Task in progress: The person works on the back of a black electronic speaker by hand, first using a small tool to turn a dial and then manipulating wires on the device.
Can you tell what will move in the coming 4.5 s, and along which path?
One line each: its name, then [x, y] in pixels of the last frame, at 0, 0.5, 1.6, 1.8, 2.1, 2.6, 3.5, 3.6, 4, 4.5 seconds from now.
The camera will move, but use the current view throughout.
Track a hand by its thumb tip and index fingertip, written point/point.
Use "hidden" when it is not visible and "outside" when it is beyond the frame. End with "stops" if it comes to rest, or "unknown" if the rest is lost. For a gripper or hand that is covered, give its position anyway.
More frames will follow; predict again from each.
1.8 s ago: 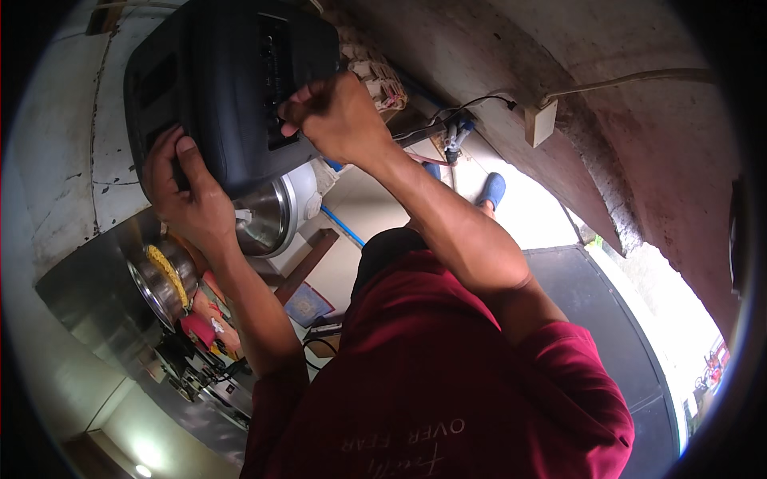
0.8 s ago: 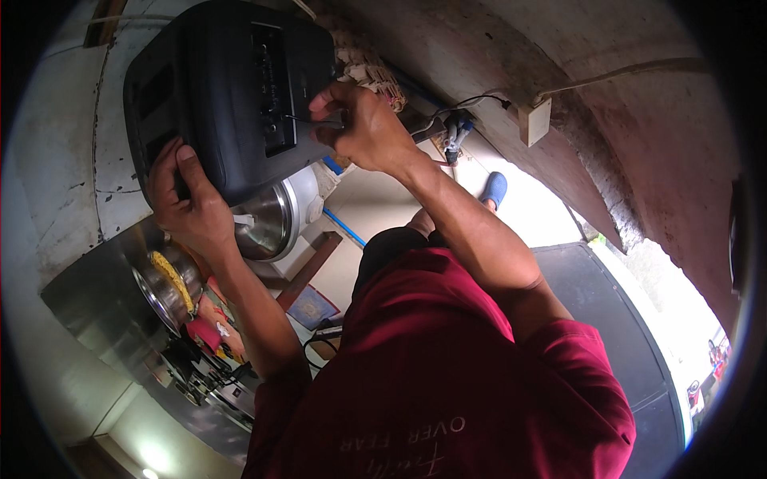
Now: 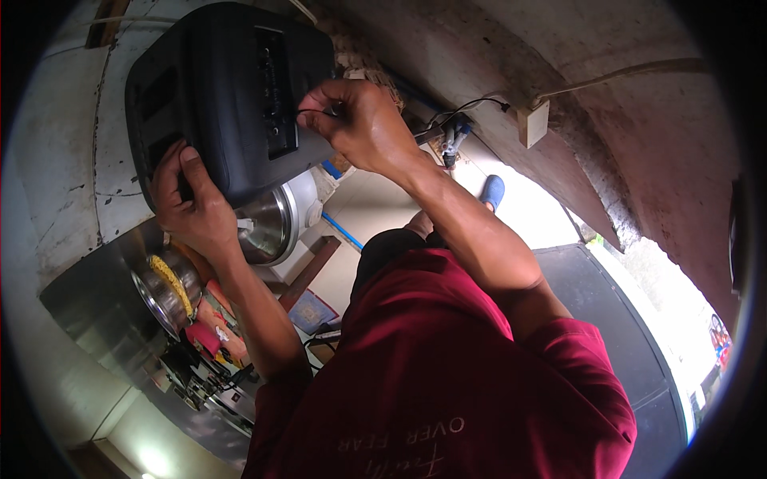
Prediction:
thin black cable with plug: [306, 111] [300, 100] [280, 111] [280, 116] [282, 120] [282, 120] [278, 118] [278, 119] [278, 118] [286, 118]
left hand: [187, 149]/[188, 144] [186, 149]/[189, 143] [184, 150]/[187, 145] [184, 151]/[187, 145] [184, 151]/[188, 145] [185, 151]/[188, 145] [185, 151]/[188, 145] [185, 152]/[188, 145] [186, 152]/[187, 144] [165, 159]/[169, 145]
right hand: [307, 121]/[307, 111] [294, 110]/[294, 99] [287, 112]/[284, 101] [293, 121]/[285, 111] [290, 130]/[287, 114] [284, 130]/[289, 120] [283, 126]/[288, 125] [284, 128]/[288, 125] [285, 127]/[287, 125] [294, 112]/[291, 117]

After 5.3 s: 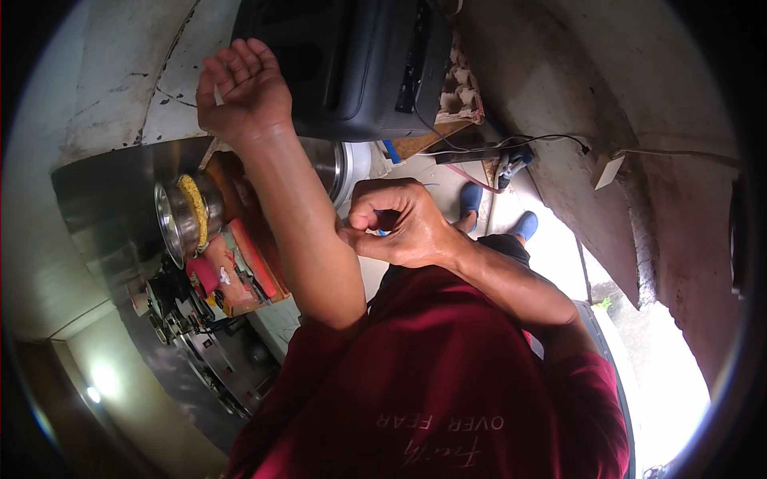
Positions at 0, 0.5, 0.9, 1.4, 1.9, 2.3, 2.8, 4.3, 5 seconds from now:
black portable speaker: [345, 62] [345, 62] [345, 62] [345, 50] [345, 50] [345, 49] [348, 47] [355, 46] [338, 55]
thin black cable with plug: [424, 122] [424, 122] [410, 81] [428, 87] [426, 89] [428, 92] [426, 89] [408, 82] hidden
left hand: [203, 76]/[210, 64] [203, 81]/[211, 67] [228, 72]/[248, 55] [237, 68]/[253, 57] [240, 70]/[257, 58] [246, 71]/[262, 59] [271, 64]/[280, 57] [313, 57]/[291, 45] [299, 43]/[264, 25]
right hand: [346, 236]/[369, 236] [365, 187]/[381, 109] [402, 94]/[405, 72] [418, 95]/[417, 85] [417, 97]/[413, 84] [418, 100]/[414, 88] [418, 99]/[422, 94] [412, 103]/[408, 95] [376, 113]/[380, 100]

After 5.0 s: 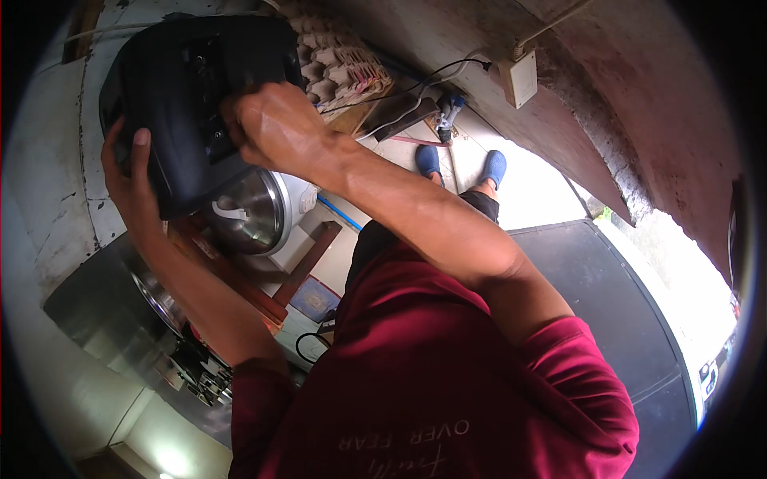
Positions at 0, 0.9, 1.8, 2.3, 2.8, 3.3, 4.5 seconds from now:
black portable speaker: [198, 105] [203, 102] [237, 103] [290, 116] [301, 96] [244, 79] [255, 88]
thin black cable with plug: hidden [252, 109] [372, 155] stops
left hand: [144, 128]/[122, 121] [156, 128]/[140, 95] [156, 141]/[143, 118] [209, 163]/[190, 164] [236, 139]/[215, 111] [181, 114]/[180, 98] [221, 122]/[217, 106]
right hand: [243, 145]/[241, 131] [260, 117]/[252, 101] [400, 130]/[391, 99] [446, 63]/[449, 68] [427, 65]/[478, 108] [305, 32]/[374, 43] [252, 86]/[257, 50]

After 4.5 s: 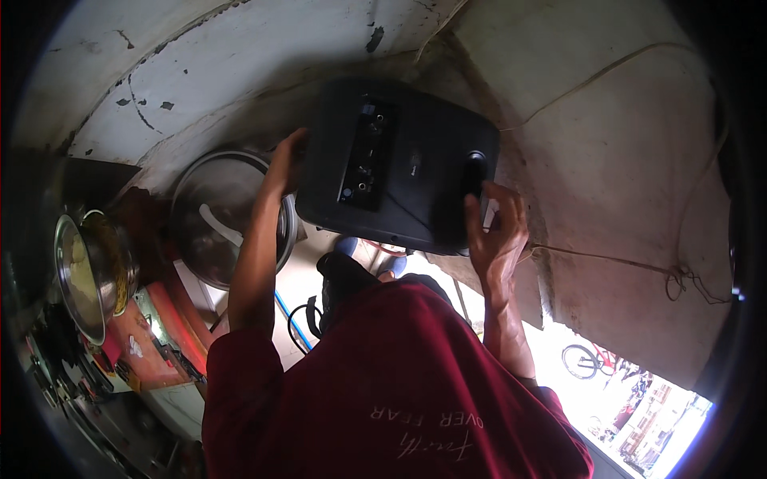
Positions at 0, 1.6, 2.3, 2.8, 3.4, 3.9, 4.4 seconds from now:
thin black cable with plug: [398, 204] [359, 179] [359, 180] [359, 180] [359, 180] [360, 180] [369, 180]
left hand: [321, 152]/[323, 133] [355, 199]/[351, 182] [354, 200]/[350, 183] unknown
right hand: [467, 200]/[483, 185] [386, 178]/[382, 169] [385, 185]/[380, 178] [386, 187]/[383, 181] [384, 191]/[385, 186] [384, 189]/[383, 185] [389, 185]/[386, 174]

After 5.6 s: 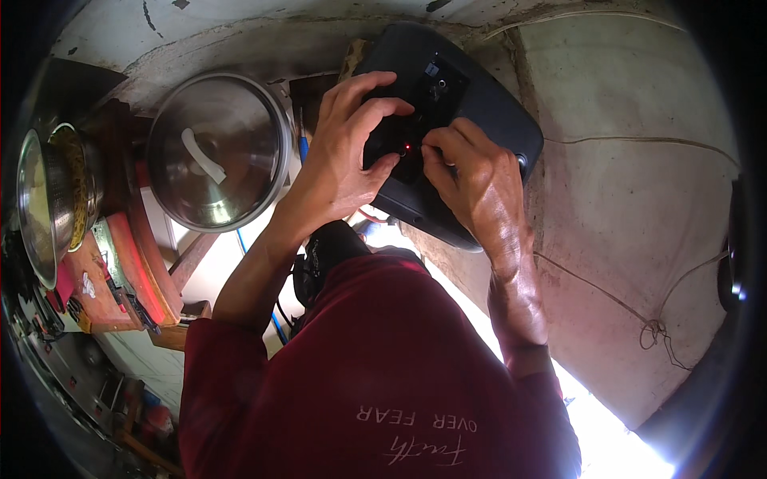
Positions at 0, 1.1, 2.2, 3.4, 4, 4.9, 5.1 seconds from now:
left hand: [392, 157]/[410, 110] [406, 159]/[417, 137] [411, 155]/[415, 142] [402, 160]/[402, 147] [384, 160]/[391, 130] stops
right hand: [429, 151]/[434, 147] [430, 143]/[427, 133] [437, 144]/[436, 136] [430, 159]/[427, 151] [419, 161]/[423, 154] [433, 163]/[436, 158] [432, 164]/[434, 159]

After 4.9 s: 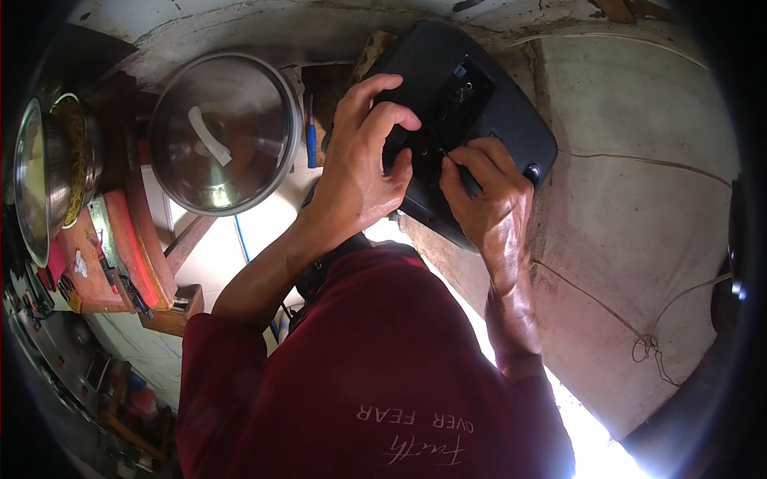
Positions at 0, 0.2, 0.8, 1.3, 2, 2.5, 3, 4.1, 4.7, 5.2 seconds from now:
left hand: [400, 151]/[414, 125] [400, 150]/[414, 125] [399, 150]/[414, 125] [401, 151]/[416, 126] [419, 158]/[424, 140] [421, 156]/[429, 132] [433, 155]/[440, 143] [423, 155]/[436, 125] [421, 154]/[427, 135] unknown
right hand: [452, 163]/[456, 158] [451, 164]/[454, 159] [450, 161]/[453, 156] [449, 160]/[453, 154] [452, 157]/[456, 155] [451, 157]/[456, 156] [453, 155]/[457, 156] [454, 157]/[456, 145] [452, 154]/[453, 144] [451, 150]/[450, 137]

